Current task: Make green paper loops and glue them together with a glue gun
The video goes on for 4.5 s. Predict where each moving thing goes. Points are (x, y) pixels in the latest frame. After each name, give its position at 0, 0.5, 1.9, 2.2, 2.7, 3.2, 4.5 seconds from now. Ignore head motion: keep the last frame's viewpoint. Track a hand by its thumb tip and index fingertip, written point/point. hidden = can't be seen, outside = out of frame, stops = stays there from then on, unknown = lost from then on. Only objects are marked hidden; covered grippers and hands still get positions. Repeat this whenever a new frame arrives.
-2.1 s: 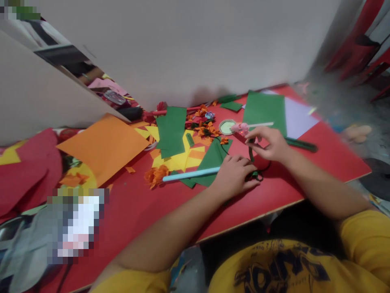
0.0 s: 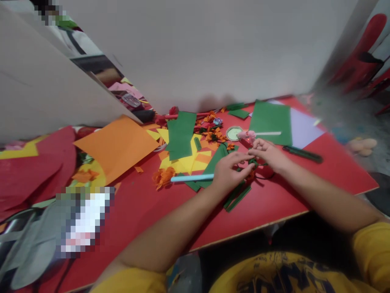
green and orange paper loop chain: (251, 166) (243, 161) (244, 163) stops
left hand: (253, 164)/(253, 158) (247, 155)/(245, 149) (241, 151)/(239, 148) (241, 153)/(243, 151) (242, 154)/(244, 155) stops
right hand: (246, 152)/(255, 150) (247, 155)/(248, 151) (246, 152)/(245, 150) (247, 151)/(246, 149) (247, 153)/(246, 152) stops

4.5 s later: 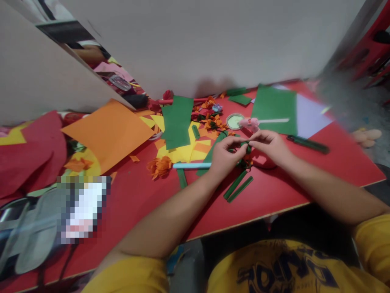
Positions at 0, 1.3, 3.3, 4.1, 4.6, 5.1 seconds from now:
pink hot glue gun: (249, 124) (264, 116) (267, 129) (268, 129) (270, 130) (271, 118)
green and orange paper loop chain: (247, 155) (247, 156) (241, 148) stops
left hand: (247, 145)/(247, 143) (247, 148)/(247, 145) (239, 138)/(240, 134) stops
right hand: (247, 144)/(249, 142) (258, 123)/(259, 121) (258, 137)/(250, 137) (260, 139)/(251, 139) (265, 137)/(255, 135) unknown

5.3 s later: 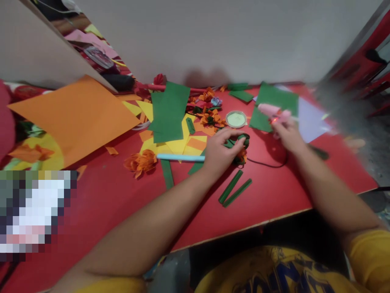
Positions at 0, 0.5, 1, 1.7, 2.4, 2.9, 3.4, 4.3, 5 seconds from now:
pink hot glue gun: (276, 115) (255, 121) stops
green and orange paper loop chain: (242, 149) (244, 151) (244, 151) (247, 155) stops
left hand: (243, 139)/(244, 136) (244, 142)/(245, 139) (245, 141)/(245, 138) (248, 142)/(247, 139) (249, 139)/(244, 137) (247, 141)/(246, 138) (244, 137)/(248, 136) (251, 151)/(249, 150) (246, 148)/(246, 148)
right hand: (272, 119)/(269, 124) (253, 128)/(249, 125) (261, 140)/(270, 142) (253, 144)/(247, 143) (251, 145)/(246, 142) (250, 145)/(248, 143) (253, 143)/(249, 144) (252, 151)/(254, 152) (253, 150)/(251, 149)

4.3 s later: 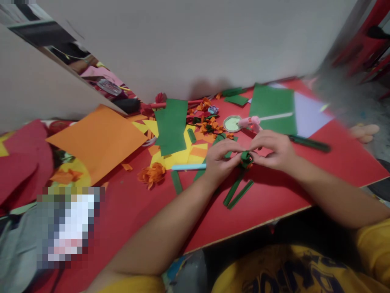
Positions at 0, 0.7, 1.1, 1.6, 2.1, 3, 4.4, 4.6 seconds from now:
left hand: (247, 153)/(245, 152) (242, 151)/(243, 150) (242, 151)/(243, 150) (246, 151)/(248, 148) (247, 146)/(245, 149) (246, 145)/(245, 148) (242, 142)/(240, 145) (240, 141)/(240, 145)
right hand: (247, 153)/(249, 154) (247, 152)/(245, 152) (247, 153)/(246, 153) (250, 148)/(249, 150) (251, 149)/(248, 150) (250, 155)/(245, 152) (257, 133)/(263, 132) (249, 131)/(244, 126)

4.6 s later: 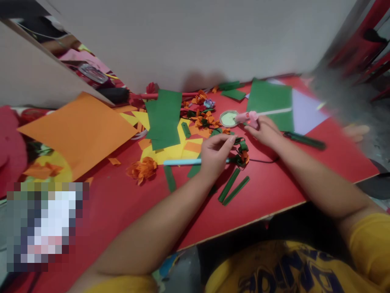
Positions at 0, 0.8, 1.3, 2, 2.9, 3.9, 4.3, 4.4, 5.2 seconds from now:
pink hot glue gun: (249, 119) (253, 115) (249, 119) (250, 118) (260, 124) (262, 130) (263, 131) (261, 133) (260, 141)
left hand: (238, 136)/(237, 140) (239, 134)/(236, 140) (241, 135)/(238, 142) (240, 135)/(237, 142) (231, 130)/(234, 136) stops
right hand: (246, 126)/(241, 121) (252, 119)/(255, 121) (244, 125)/(244, 122) (249, 122)/(248, 120) (257, 135)/(242, 132) unknown

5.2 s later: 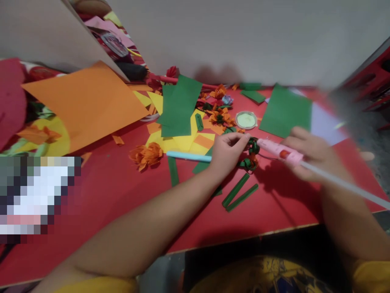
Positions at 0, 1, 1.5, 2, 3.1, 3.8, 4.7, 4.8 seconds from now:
pink hot glue gun: (283, 152) (300, 127) (309, 115) (300, 121) (267, 125) stops
green and orange paper loop chain: (252, 154) (250, 149) (250, 150) (252, 152) (256, 155) (258, 157) (259, 159) (261, 159)
left hand: (254, 134)/(251, 144) (252, 130)/(249, 137) (249, 130)/(246, 138) (252, 132)/(247, 142) (256, 141)/(252, 147) (257, 144)/(258, 150) (261, 151)/(261, 150) (263, 153)/(261, 151)

